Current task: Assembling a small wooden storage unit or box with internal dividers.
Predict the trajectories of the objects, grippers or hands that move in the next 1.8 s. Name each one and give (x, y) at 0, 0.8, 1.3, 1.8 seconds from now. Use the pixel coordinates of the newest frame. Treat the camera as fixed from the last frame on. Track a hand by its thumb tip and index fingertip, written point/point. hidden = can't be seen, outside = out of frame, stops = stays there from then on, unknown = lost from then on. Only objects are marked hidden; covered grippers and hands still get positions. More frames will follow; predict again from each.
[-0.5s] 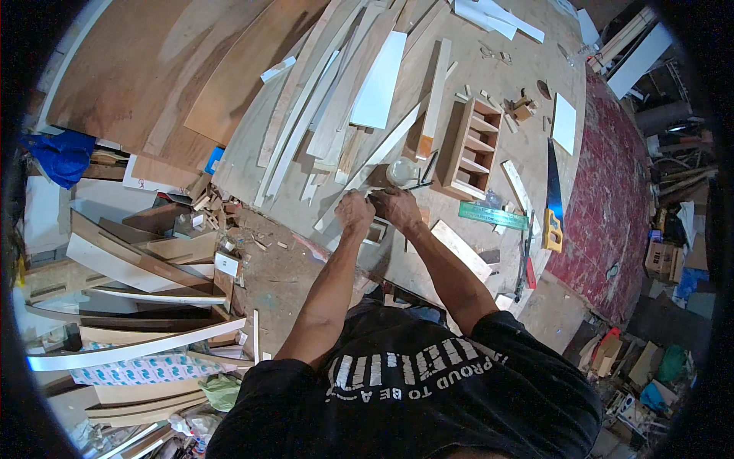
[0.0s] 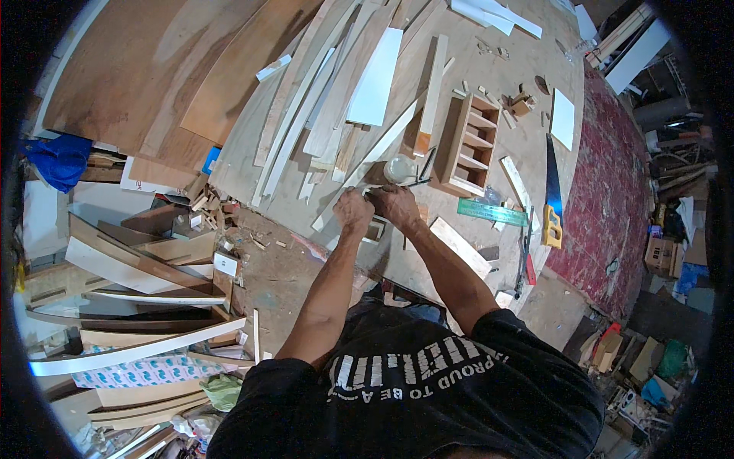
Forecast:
right hand: (372, 203)/(372, 194) (373, 205)/(371, 191) (379, 199)/(371, 189) (411, 207)/(410, 197)

